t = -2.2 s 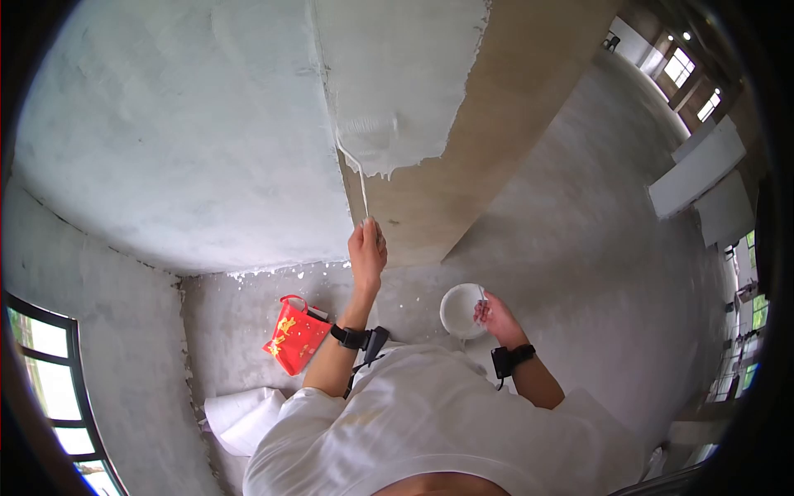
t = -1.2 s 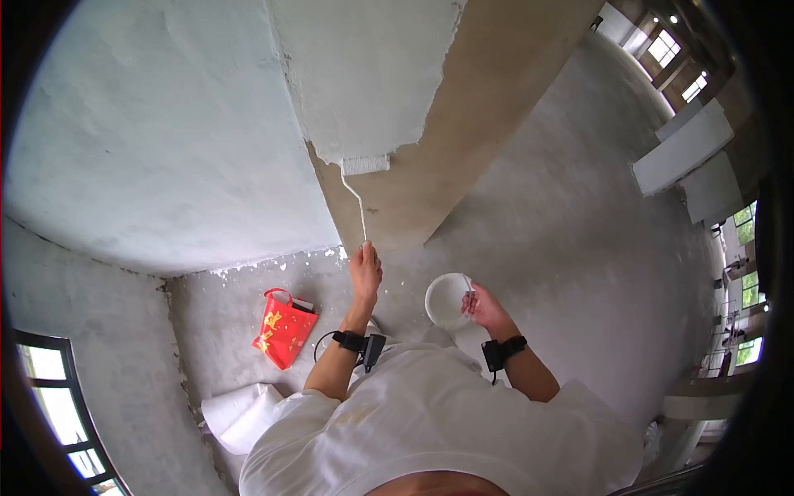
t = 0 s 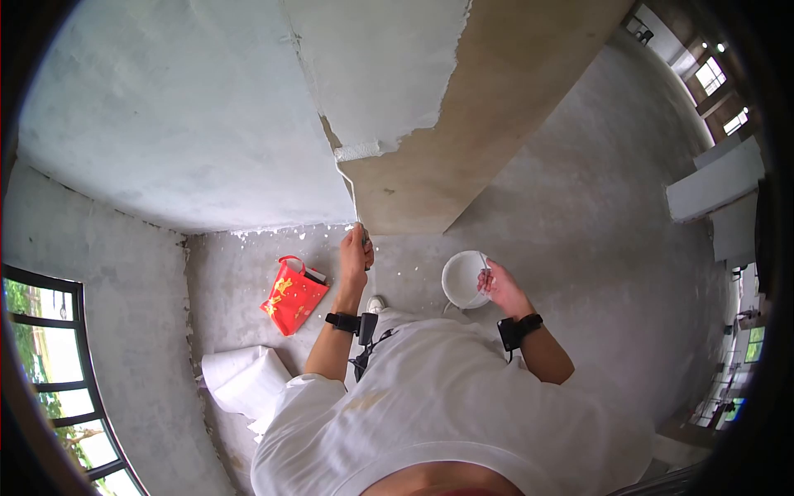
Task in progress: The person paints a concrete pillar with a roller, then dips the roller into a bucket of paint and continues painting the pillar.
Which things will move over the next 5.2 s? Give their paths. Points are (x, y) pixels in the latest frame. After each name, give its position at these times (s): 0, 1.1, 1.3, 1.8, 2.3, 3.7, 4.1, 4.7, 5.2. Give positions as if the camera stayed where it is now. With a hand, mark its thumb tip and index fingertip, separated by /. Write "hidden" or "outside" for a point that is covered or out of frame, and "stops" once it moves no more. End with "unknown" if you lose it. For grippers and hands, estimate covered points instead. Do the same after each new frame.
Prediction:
small paint roller: (352, 188) (347, 182) (348, 188) (340, 141) (362, 182) (369, 187) (361, 148) (369, 184) (364, 149)
white paint bucket: (466, 279) (454, 284) (451, 286) (451, 284) (455, 281) (466, 279) stops
left hand: (358, 223)/(364, 239) (353, 222)/(358, 236) (354, 222)/(359, 237) (347, 190)/(352, 208) (367, 217)/(370, 231) (371, 210)/(374, 224) (362, 189)/(369, 208) (372, 208)/(373, 222) (363, 187)/(371, 205)
right hand: (489, 258)/(485, 270) (476, 264)/(472, 273) (475, 264)/(471, 273) (474, 264)/(470, 274) (480, 261)/(476, 273) (489, 258)/(486, 271) stops

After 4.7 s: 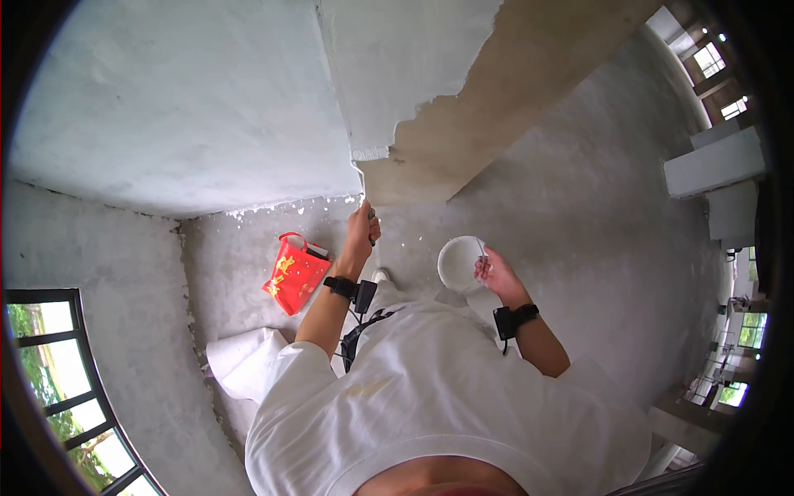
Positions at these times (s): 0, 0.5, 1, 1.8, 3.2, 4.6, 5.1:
small paint roller: (362, 177) (356, 149) (363, 172) (384, 125) (419, 136) (437, 160) (447, 150)
white paint bucket: (463, 264) (464, 266) (465, 261) (468, 261) (487, 264) (510, 248) (496, 250)
left hand: (366, 201)/(368, 216) (357, 189)/(365, 208) (366, 197)/(368, 213) (383, 180)/(393, 203) (419, 180)/(425, 199) (437, 187)/(441, 202) (451, 191)/(452, 209)
right hand: (485, 247)/(483, 256) (486, 245)/(482, 256) (489, 244)/(486, 256) (492, 243)/(489, 255) (506, 246)/(502, 256) (524, 230)/(519, 238) (517, 228)/(512, 239)

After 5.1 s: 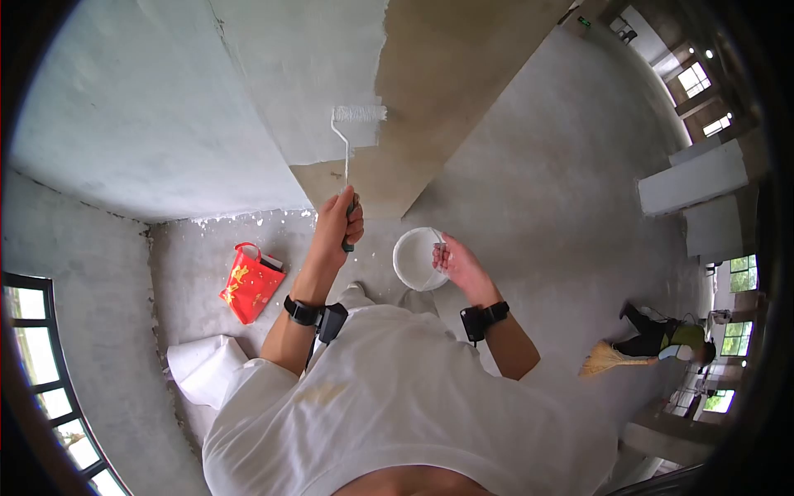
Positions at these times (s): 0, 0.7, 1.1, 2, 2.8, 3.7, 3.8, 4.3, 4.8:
small paint roller: (347, 148) (347, 185) (304, 147) hidden outside (268, 82) (273, 99) (299, 161) (321, 226)
white paint bucket: (422, 258) (421, 269) (416, 278) (411, 292) (413, 284) stops
left hand: (352, 190)/(353, 207) (348, 202)/(345, 214) (306, 197)/(314, 210) unknown
right hand: (445, 235)/(440, 246) (446, 248)/(440, 259) (437, 257)/(435, 264) (432, 265)/(427, 277) (434, 259)/(428, 270) (434, 257)/(429, 268) (434, 258)/(430, 269) (433, 260)/(428, 272) (436, 255)/(429, 268)

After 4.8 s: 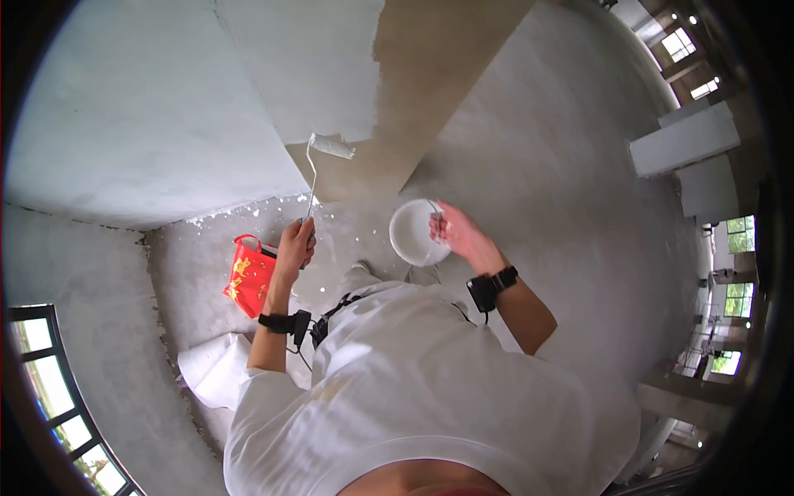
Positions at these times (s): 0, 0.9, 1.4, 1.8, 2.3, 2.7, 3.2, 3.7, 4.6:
small paint roller: (314, 179) (390, 249) (394, 245) (390, 237) (376, 226) (376, 219) (364, 219) (344, 126) hidden
left hand: (311, 218)/(310, 234) (381, 262)/(376, 275) (381, 267)/(373, 281) (364, 272)/(352, 271) (340, 266)/(330, 261) (340, 261)/(331, 255) (331, 259)/(322, 253) (330, 194)/(335, 209) unknown

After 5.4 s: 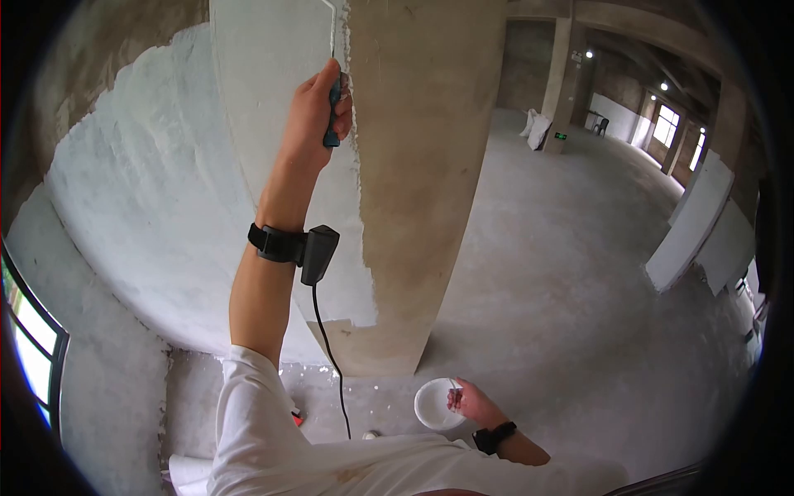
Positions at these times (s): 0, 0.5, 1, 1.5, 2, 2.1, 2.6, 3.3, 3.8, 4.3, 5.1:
small paint roller: (333, 43) (342, 64) (342, 87) (347, 106) (348, 124) (349, 124) (348, 129) (338, 143) (341, 157) (343, 181) (354, 230)
white paint bucket: (440, 404) (441, 405) (442, 405) (440, 406) (441, 404) (442, 403) (445, 403) (453, 395) stops
left hand: (334, 62)/(345, 87) (342, 100)/(354, 125) (344, 133)/(355, 156) (350, 154)/(359, 178) (350, 172)/(359, 197) (350, 173)/(359, 198) (349, 182)/(357, 205) (340, 191)/(349, 213) (341, 202)/(352, 223) (346, 229)/(355, 250) (357, 271)/(363, 291)
right hand: (458, 380)/(453, 390) (456, 380)/(452, 392) (456, 380)/(452, 393) (455, 380)/(452, 392) (455, 377)/(452, 390) (456, 376)/(453, 389) (458, 376)/(454, 387) (466, 366)/(461, 380) stops

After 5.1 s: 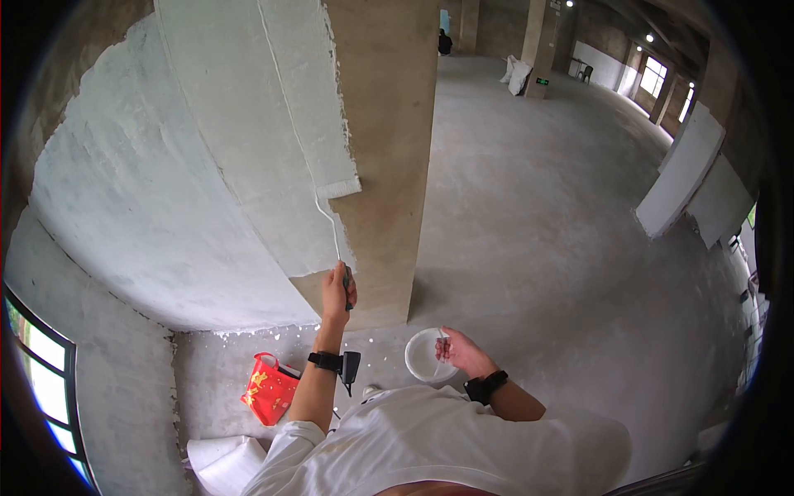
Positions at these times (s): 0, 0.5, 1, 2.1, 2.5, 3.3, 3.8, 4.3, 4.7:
small paint roller: (334, 226) (340, 244) (345, 254) (310, 175) (275, 101) outside outside outside outside
left hand: (340, 262)/(347, 279) (346, 274)/(352, 290) (349, 283)/(356, 297) (318, 218)/(331, 234) (286, 151)/(301, 172) outside/(234, 10) outside outside outside/(312, 23)

